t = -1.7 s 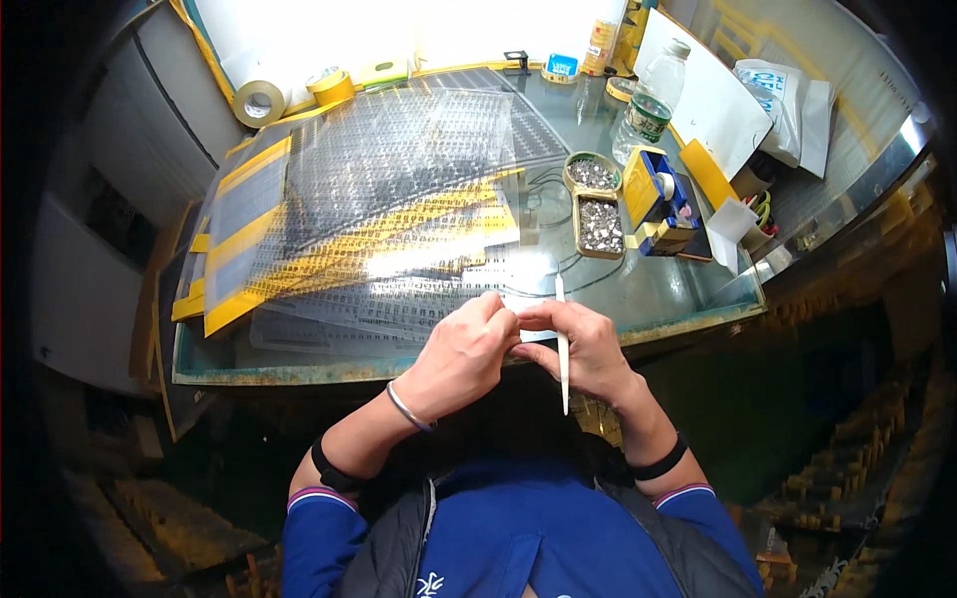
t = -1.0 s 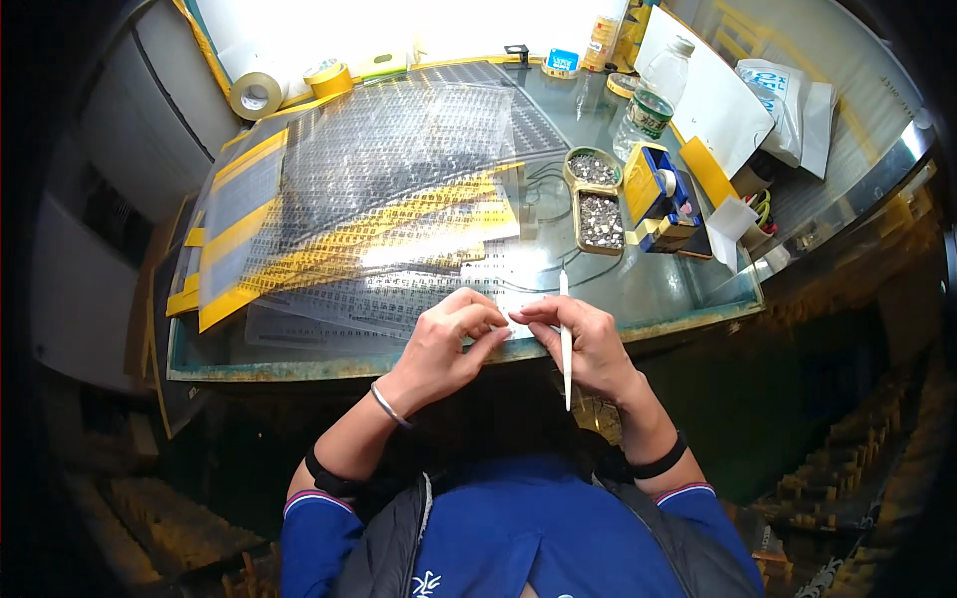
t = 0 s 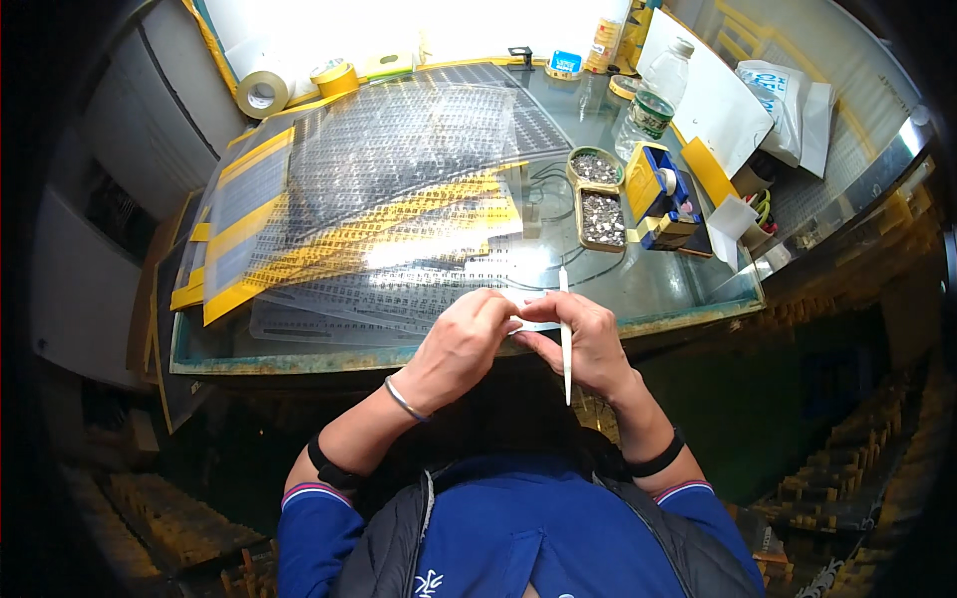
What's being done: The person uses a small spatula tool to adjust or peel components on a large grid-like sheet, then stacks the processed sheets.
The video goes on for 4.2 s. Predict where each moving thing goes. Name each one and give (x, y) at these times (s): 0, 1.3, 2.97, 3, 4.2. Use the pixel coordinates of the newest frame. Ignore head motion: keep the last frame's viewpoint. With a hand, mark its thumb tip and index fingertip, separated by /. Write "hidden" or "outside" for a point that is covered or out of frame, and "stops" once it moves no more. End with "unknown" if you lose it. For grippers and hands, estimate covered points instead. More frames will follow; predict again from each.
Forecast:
white spatula tool: (565, 338) (558, 328) (554, 325) (552, 325) (741, 364)
transparent grid-printed film sheet: (396, 211) (394, 211) (412, 195) (410, 194) (403, 196)
left hand: (506, 326)/(509, 313) (509, 347)/(507, 334) (508, 330)/(514, 313) (507, 330)/(513, 313) (445, 349)/(450, 342)
right hand: (525, 335)/(533, 314) (531, 314)/(546, 318) (536, 321)/(542, 306) (536, 321)/(541, 306) (744, 338)/(750, 334)

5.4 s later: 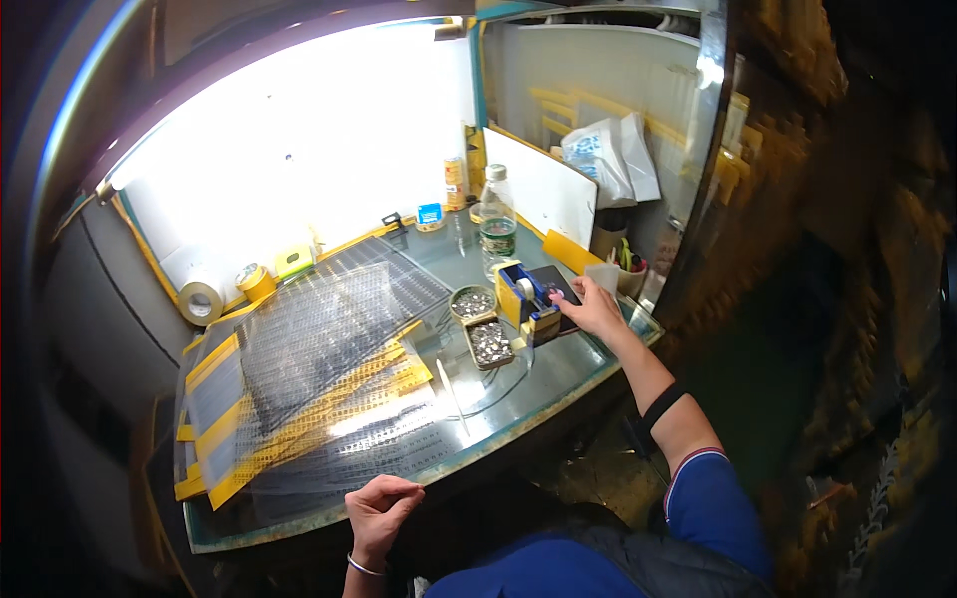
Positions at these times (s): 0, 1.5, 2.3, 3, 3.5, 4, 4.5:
white wiping cloth: (603, 278) (569, 441) (490, 423) (463, 447) (457, 454) (533, 201) (506, 168)
left hand: (419, 496)/(416, 488) (446, 469)/(445, 468) (455, 465)/(455, 458) (428, 469)/(435, 464) (444, 472)/(443, 462) (400, 485)/(399, 482) (381, 497)/(378, 487)
right hand: (562, 300)/(576, 281) (562, 423)/(558, 415) (498, 429)/(481, 406) (498, 457)/(469, 450) (494, 446)/(461, 409) (524, 213)/(519, 195) (511, 173)/(503, 160)

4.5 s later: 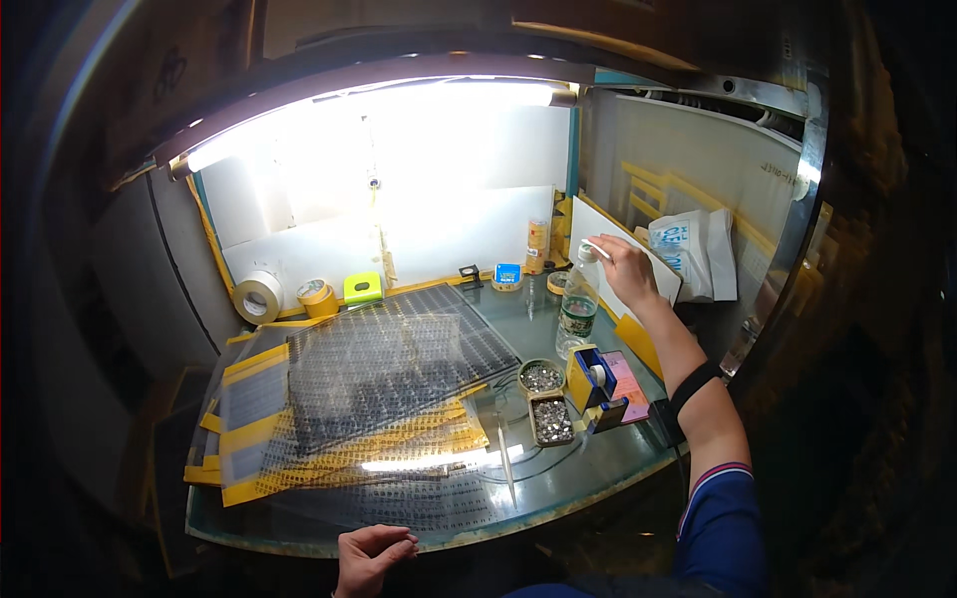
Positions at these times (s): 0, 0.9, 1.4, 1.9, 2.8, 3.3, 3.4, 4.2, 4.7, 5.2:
white wiping cloth: (595, 248) (606, 253) (666, 217) (599, 256) (488, 529) (515, 524) (530, 520) (672, 387) (662, 398) (660, 394)
clear plastic bottle with green label: (579, 303) (590, 304) (611, 245) (581, 309) stops
left hand: (408, 544)/(408, 535) (403, 544)/(408, 538) (406, 547)/(411, 540) (407, 544)/(414, 536) (469, 531)/(465, 513) (485, 527)/(482, 514) (487, 525)/(485, 513) (501, 459)/(490, 455) (551, 403)/(540, 400) (537, 404)/(543, 392)
right hand: (599, 253)/(592, 238) (595, 254)/(604, 232) (651, 214)/(665, 193) (590, 260)/(592, 244) (502, 535)/(480, 523) (514, 523)/(507, 520) (521, 516)/(517, 511) (669, 391)/(670, 373) (662, 389)/(670, 371) (672, 383)/(673, 373)

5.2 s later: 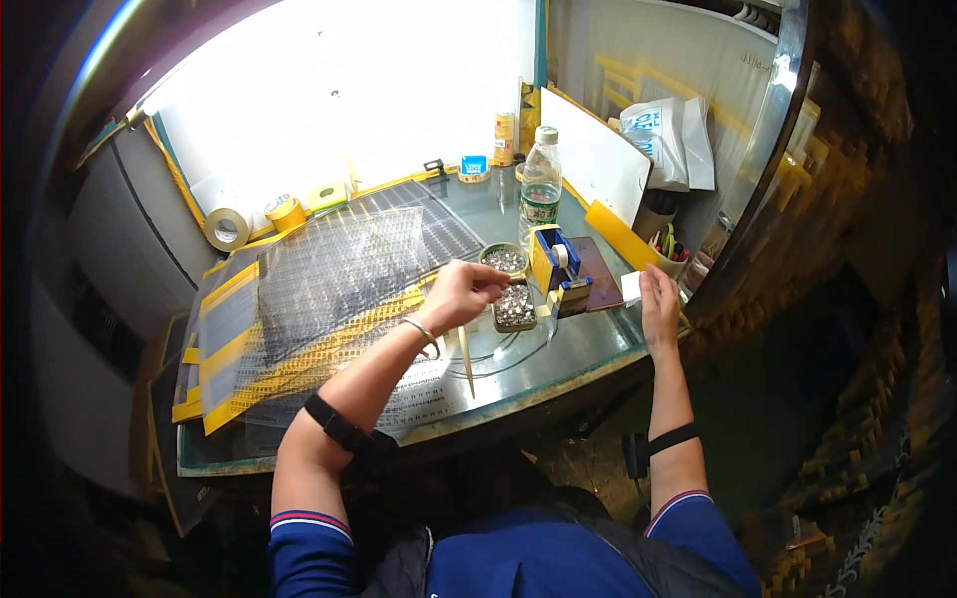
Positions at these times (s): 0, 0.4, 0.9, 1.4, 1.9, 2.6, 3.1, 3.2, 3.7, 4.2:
white spatula tool: (465, 356) (465, 356) (470, 361) (478, 407) (491, 366) (496, 367) (492, 372) (487, 376) (488, 372) (494, 371)
transparent grid-printed film sheet: (344, 317) (344, 317) (344, 317) (344, 317) (344, 317) (344, 317) (351, 339) (340, 331) (184, 329) (246, 326)
left hand: (498, 291)/(505, 279) (505, 292)/(506, 284) (474, 342)/(494, 341) (459, 421)/(478, 406) (285, 435)/(272, 416) (238, 432)/(245, 427) (264, 416)/(267, 398) (253, 428)/(253, 408) (186, 467)/(180, 453) (233, 428)/(234, 419)
right hand: (645, 275)/(648, 266) (647, 275)/(649, 267) (664, 282)/(671, 272) (470, 388)/(450, 361) (473, 364)/(479, 358) (482, 367)/(486, 354) (475, 379)/(479, 367) (468, 382)/(473, 374) (471, 380)/(477, 376) (479, 379)/(481, 374)

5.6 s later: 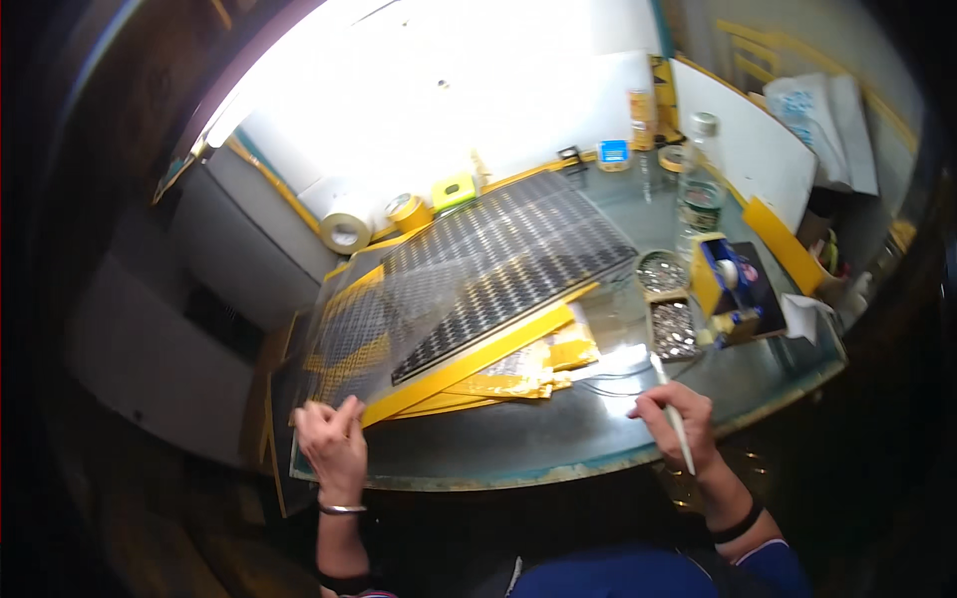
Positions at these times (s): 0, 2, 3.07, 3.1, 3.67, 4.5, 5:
white spatula tool: (671, 411) (694, 390) (722, 361) stops
transparent grid-printed film sheet: (411, 299) (458, 269) (517, 392) (515, 393) (557, 369) (474, 271) (480, 257)
dark grid-patterned sheet: (501, 269) (495, 247) (502, 406) (500, 407) (531, 392) (440, 297) (455, 276)
left hand: (358, 408)/(355, 400) (457, 315)/(460, 302) (559, 523)/(574, 512) (561, 525)/(574, 513) (370, 451)/(338, 436) (285, 395)/(295, 386) (346, 389)/(347, 379)
right hand: (644, 402)/(646, 407) (676, 375)/(685, 365) (623, 407)/(616, 396) (619, 412)/(614, 398) (680, 398)/(678, 364) (709, 350)/(706, 285) (659, 326)/(658, 306)

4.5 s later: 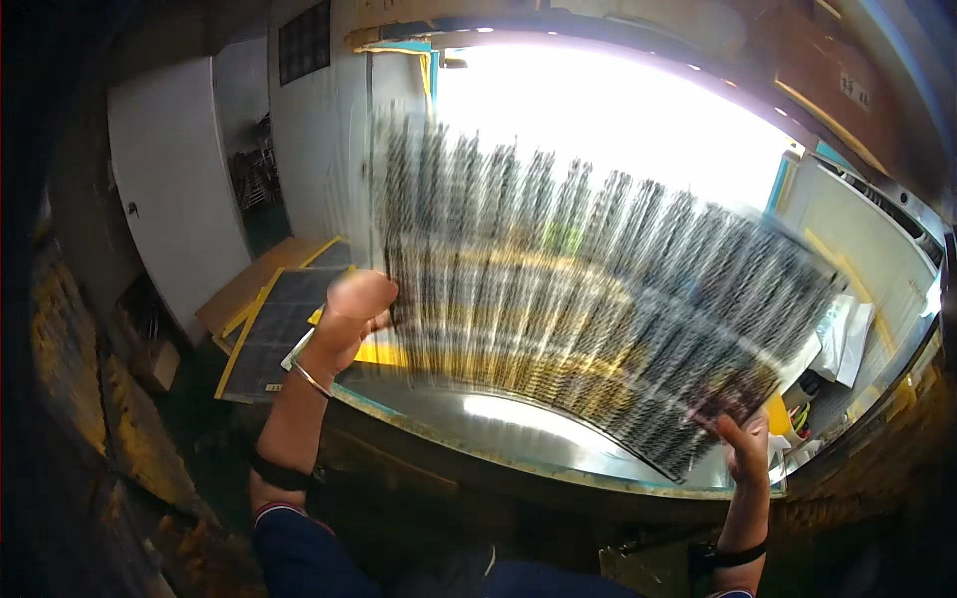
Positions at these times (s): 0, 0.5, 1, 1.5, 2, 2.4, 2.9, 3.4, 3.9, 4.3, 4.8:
transparent grid-printed film sheet: (576, 299) (568, 293) (581, 301) (589, 301) (638, 320) (776, 337) (749, 330) (687, 358) (701, 435) (691, 478) (691, 447)
dark grid-patterned sheet: (576, 299) (568, 293) (581, 301) (589, 301) (638, 320) (776, 337) (749, 330) (687, 358) (701, 435) (691, 478) (691, 447)
plastic sleeve with yellow tape edges: (434, 329) (434, 329) (434, 329) (434, 329) (434, 329) (486, 314) (508, 314) (506, 339) (503, 317) (547, 312) (516, 327)
left hand: (392, 287)/(398, 287) (428, 321)/(431, 313) (411, 324)/(416, 307) (420, 332)/(420, 325) (442, 306)/(453, 306) (550, 355)/(553, 323) (520, 372)/(521, 371) (487, 477)/(490, 430) (507, 413)/(483, 409) (511, 348)/(487, 364) (472, 441)/(454, 432)
right hand: (721, 415)/(730, 380) (684, 398)/(686, 387) (700, 406)/(703, 393) (698, 411)/(698, 404) (753, 415)/(753, 420) (810, 452)/(791, 451) (799, 461)/(796, 449) (796, 452)/(788, 437) (824, 514)/(827, 489) (813, 533)/(809, 511) (798, 502)/(791, 485)

